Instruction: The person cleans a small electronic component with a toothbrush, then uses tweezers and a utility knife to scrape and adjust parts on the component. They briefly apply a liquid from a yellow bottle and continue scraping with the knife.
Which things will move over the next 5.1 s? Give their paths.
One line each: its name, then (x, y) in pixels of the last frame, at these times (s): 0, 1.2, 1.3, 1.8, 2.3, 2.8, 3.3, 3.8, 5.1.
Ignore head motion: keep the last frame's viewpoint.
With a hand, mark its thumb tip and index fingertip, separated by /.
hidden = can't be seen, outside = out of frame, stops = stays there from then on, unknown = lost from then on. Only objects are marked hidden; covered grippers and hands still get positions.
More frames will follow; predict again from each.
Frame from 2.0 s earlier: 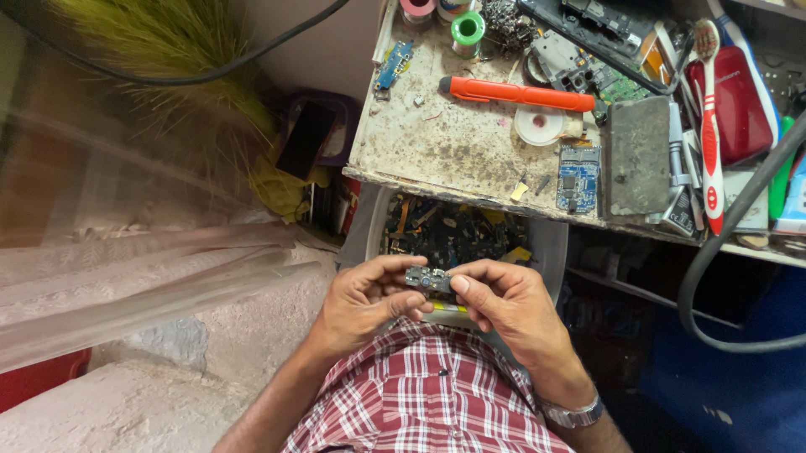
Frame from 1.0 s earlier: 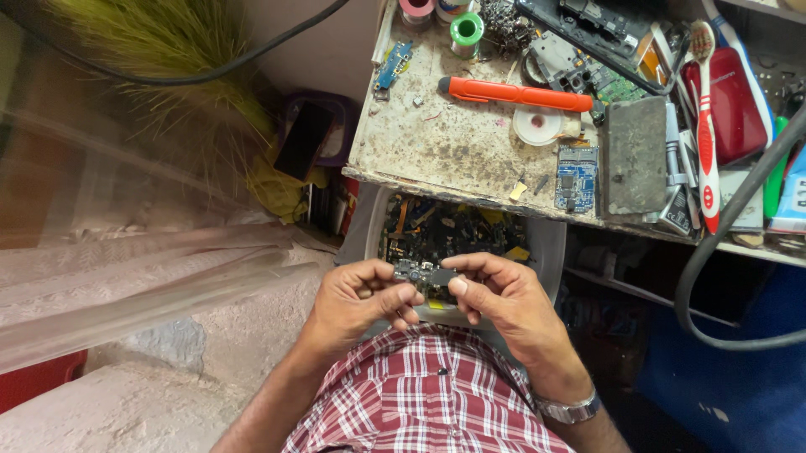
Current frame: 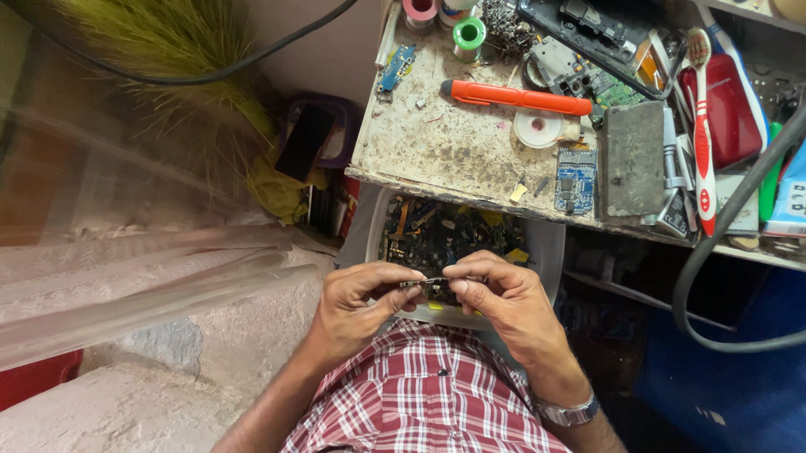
small dark circuit board: (428, 282) (418, 279) (422, 280) (422, 276) (425, 275) (409, 234) (440, 182) (446, 175) (443, 183)
metal tweezers: hidden hidden hidden hidden hidden outside (546, 191) (539, 194) (543, 196)
left hand: (407, 294)/(419, 279) (406, 291)/(410, 275) (408, 290)/(413, 274) (411, 286)/(415, 268) (410, 287)/(416, 272) (414, 245)/(417, 227) (430, 191)/(433, 170) stops
right hand: (458, 286)/(449, 276) (747, 175)/(763, 159) (738, 153)/(756, 133) (697, 103)/(718, 79) (701, 82)/(720, 91) outside (483, 196)/(495, 181) (484, 186)/(486, 177) (493, 193)/(489, 182)

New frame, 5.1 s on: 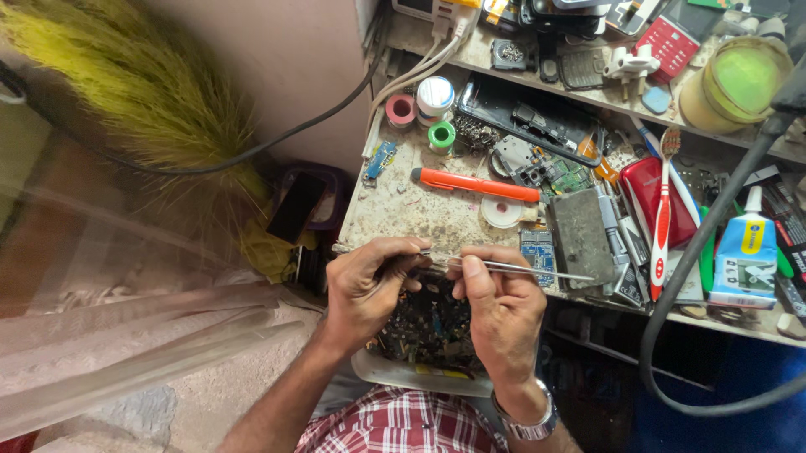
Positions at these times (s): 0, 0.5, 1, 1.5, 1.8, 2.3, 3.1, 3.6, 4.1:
metal tweezers: (513, 268) (501, 280) (506, 271) (511, 285) (502, 288) (499, 291) (500, 297) (495, 286) (512, 303)
right hand: (469, 264)/(466, 254) (453, 268)/(454, 260) (474, 271)/(466, 257) (458, 277)/(463, 260) (450, 274)/(455, 259) (447, 275)/(453, 261) (447, 275)/(453, 264) (442, 272)/(445, 259) (463, 276)/(466, 259)

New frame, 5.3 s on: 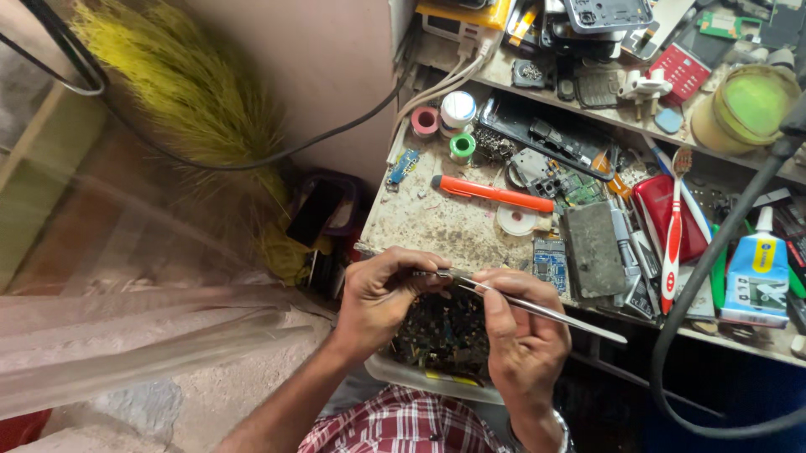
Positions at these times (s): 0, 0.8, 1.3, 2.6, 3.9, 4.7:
small dark circuit board: (441, 274) (437, 271) (435, 263) (434, 285) (421, 288) (415, 287)
metal tweezers: (542, 310) (528, 307) (515, 296) (542, 296) (511, 308) (548, 282)
left hand: (428, 277)/(434, 268) (426, 278)/(426, 268) (429, 275)/(428, 261) (422, 281)/(431, 251) stops
right hand: (493, 295)/(502, 283) (476, 297)/(486, 284) (465, 285)/(470, 272) (515, 288)/(509, 277) (459, 302)/(460, 286) (511, 288)/(529, 250)

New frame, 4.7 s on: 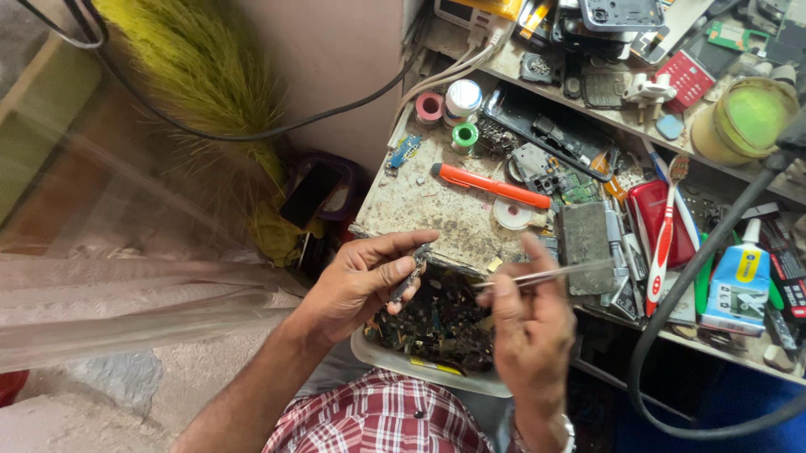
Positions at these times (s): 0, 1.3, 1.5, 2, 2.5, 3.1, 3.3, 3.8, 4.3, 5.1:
small dark circuit board: (409, 273) (412, 261) stops
metal tweezers: (544, 274) (636, 238) stops
orange utility knife: (491, 186) (491, 186) (491, 191) (593, 178) (536, 306) (496, 315) (493, 315) stops
left hand: (409, 263)/(432, 234) (414, 254)/(424, 224) (407, 253)/(420, 223) stops
right hand: (506, 279)/(526, 242) (562, 228)/(567, 209) (519, 208)/(519, 191) (576, 223)/(581, 212) (509, 278)/(509, 254) (456, 282)/(453, 261) (453, 280)/(449, 261) stops

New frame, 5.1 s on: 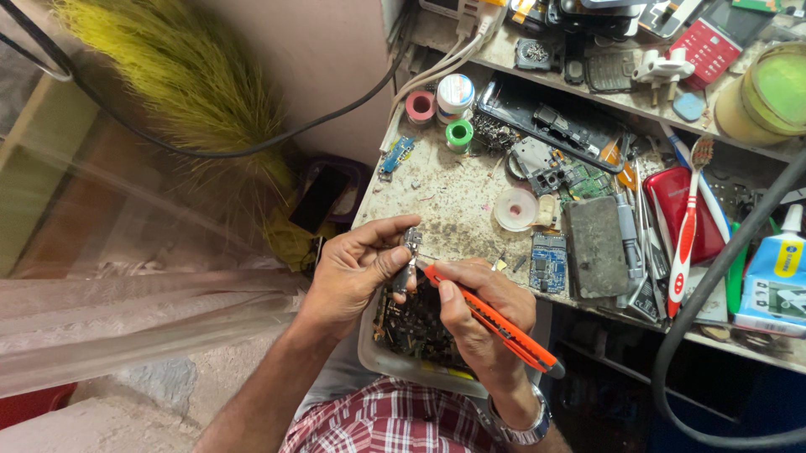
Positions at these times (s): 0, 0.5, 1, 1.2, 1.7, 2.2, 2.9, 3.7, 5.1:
orange utility knife: (494, 320) (488, 320) (505, 322) (496, 316) (497, 310) (488, 313) (477, 318) (473, 320) (490, 314)
right hand: (446, 282)/(442, 266) (446, 278)/(444, 261) (470, 288)/(455, 263) (460, 288)/(455, 269) (480, 299)/(464, 271) (458, 307)/(456, 278) (451, 318)/(452, 293) (444, 322)/(439, 301) (462, 313)/(461, 288)

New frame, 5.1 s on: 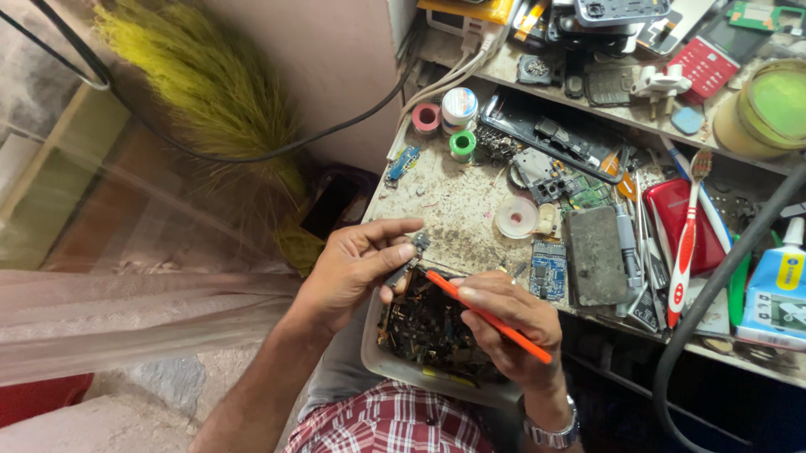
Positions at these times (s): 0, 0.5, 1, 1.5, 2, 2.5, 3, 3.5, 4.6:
small dark circuit board: (408, 259) (408, 256) (408, 258) (407, 258) (408, 257) (409, 257) (410, 258) (409, 258) (389, 257)
orange utility knife: (490, 317) (494, 308) (486, 311) (492, 308) (489, 307) (489, 310) (488, 310) (488, 310) (521, 301)
left hand: (408, 250)/(421, 227) (408, 246)/(421, 224) (411, 249)/(419, 223) (411, 250)/(418, 222) (409, 248)/(418, 222) (411, 249)/(419, 223) (412, 250)/(420, 223) (412, 251)/(419, 224) (382, 256)/(380, 234)
right hand: (464, 316)/(462, 292) (471, 292)/(463, 271) (462, 293)/(459, 276) (469, 291)/(461, 272) (466, 288)/(462, 270) (465, 290)/(461, 272) (463, 291)/(458, 273) (464, 290)/(457, 274) (492, 281)/(500, 257)

